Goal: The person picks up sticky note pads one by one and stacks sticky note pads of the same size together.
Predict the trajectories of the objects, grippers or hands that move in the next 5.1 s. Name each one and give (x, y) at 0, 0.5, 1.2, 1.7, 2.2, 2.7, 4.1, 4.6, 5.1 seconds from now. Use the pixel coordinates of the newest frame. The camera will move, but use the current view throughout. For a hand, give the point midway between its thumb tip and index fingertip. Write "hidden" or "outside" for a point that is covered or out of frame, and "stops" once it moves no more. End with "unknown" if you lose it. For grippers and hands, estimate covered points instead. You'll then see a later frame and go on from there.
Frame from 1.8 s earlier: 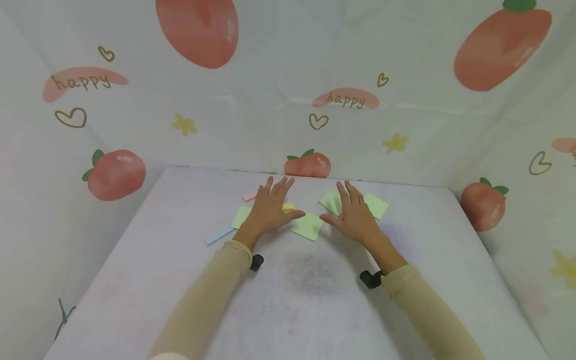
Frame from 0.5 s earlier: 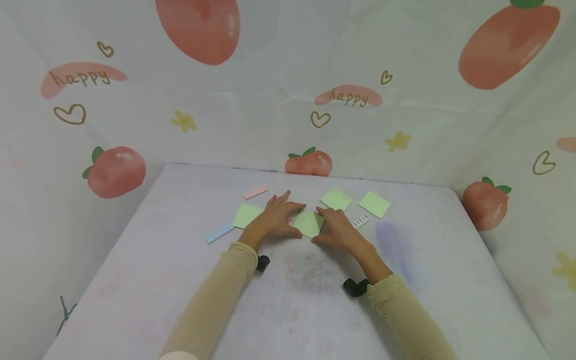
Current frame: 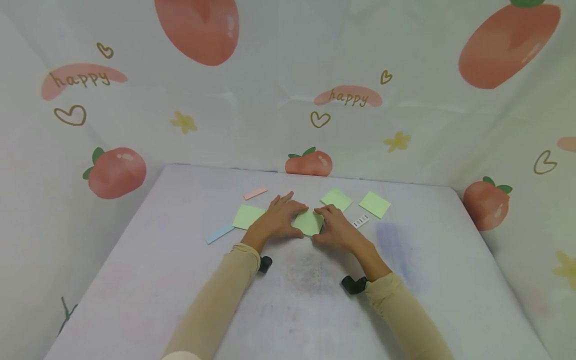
left hand: (302, 223) (303, 220) (307, 224) (304, 225) (289, 211) (262, 207) (243, 216) stops

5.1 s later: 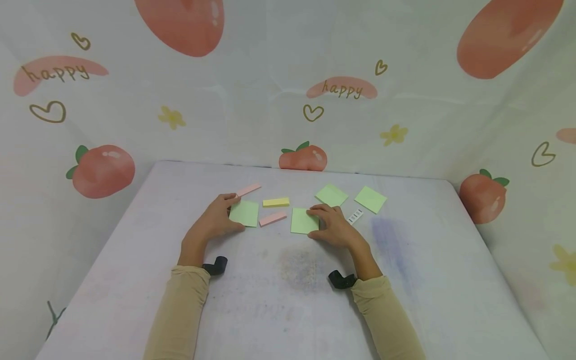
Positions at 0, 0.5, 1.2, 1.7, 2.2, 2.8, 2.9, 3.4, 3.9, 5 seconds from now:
green square sticky note pad: (244, 213) (244, 207) (246, 205) (251, 204) (259, 202) (272, 204) (275, 205) (289, 211) (300, 218) (304, 221)
left hand: (238, 213) (238, 208) (240, 207) (247, 204) (251, 199) (265, 202) (269, 203) (285, 207) (293, 215) (292, 221)

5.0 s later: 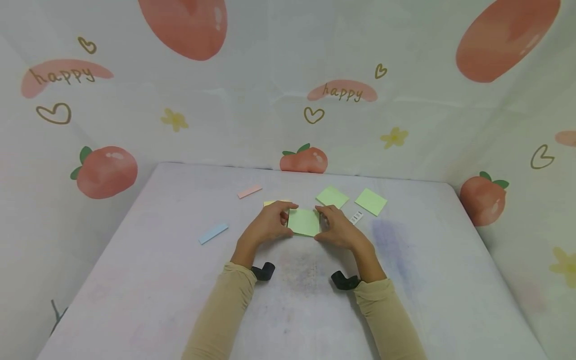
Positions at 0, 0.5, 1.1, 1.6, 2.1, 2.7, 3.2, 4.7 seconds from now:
right hand: (313, 223) (313, 224) (312, 225) (311, 222) (311, 207) (323, 193) (325, 196) (325, 198)

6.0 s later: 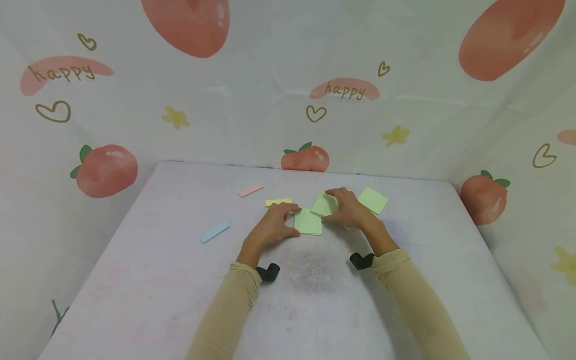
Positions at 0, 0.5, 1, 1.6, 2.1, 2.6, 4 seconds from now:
green square sticky note pad: (326, 206) (325, 204) (315, 211) (311, 218) stops
right hand: (323, 206) (325, 202) (315, 211) (312, 218) (309, 220) (317, 220) (314, 220)

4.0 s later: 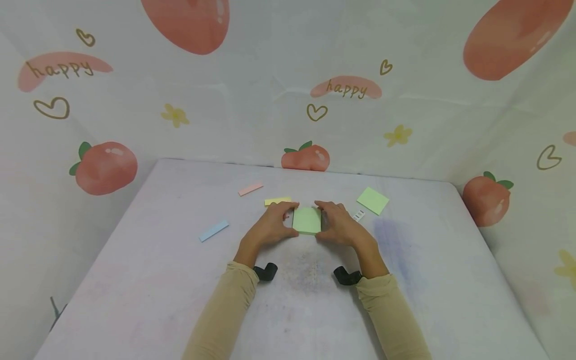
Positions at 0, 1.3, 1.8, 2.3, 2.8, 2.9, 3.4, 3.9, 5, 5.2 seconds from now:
green square sticky note pad: (373, 200) (373, 200) (373, 200) (373, 200) (373, 200) (373, 200) (372, 199) (372, 198) (341, 193) (339, 193)
right hand: (314, 220) (330, 197) (351, 192) (367, 194) (369, 197) (369, 197) (371, 199) (374, 198) (340, 192) (340, 192)

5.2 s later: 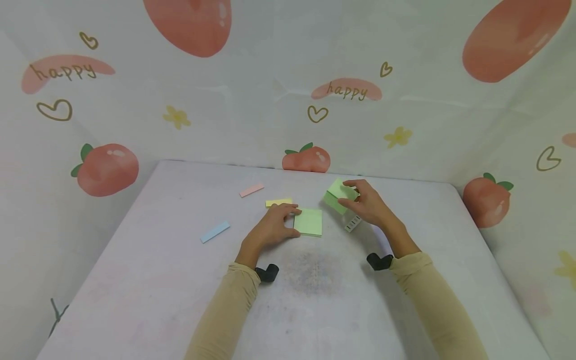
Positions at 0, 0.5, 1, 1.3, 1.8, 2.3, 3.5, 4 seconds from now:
green square sticky note pad: (340, 194) (334, 195) (324, 207) (321, 209) (314, 215) (309, 218) stops
right hand: (340, 193) (335, 191) (324, 202) (320, 207) (313, 214) (305, 219) (312, 222) (311, 222)

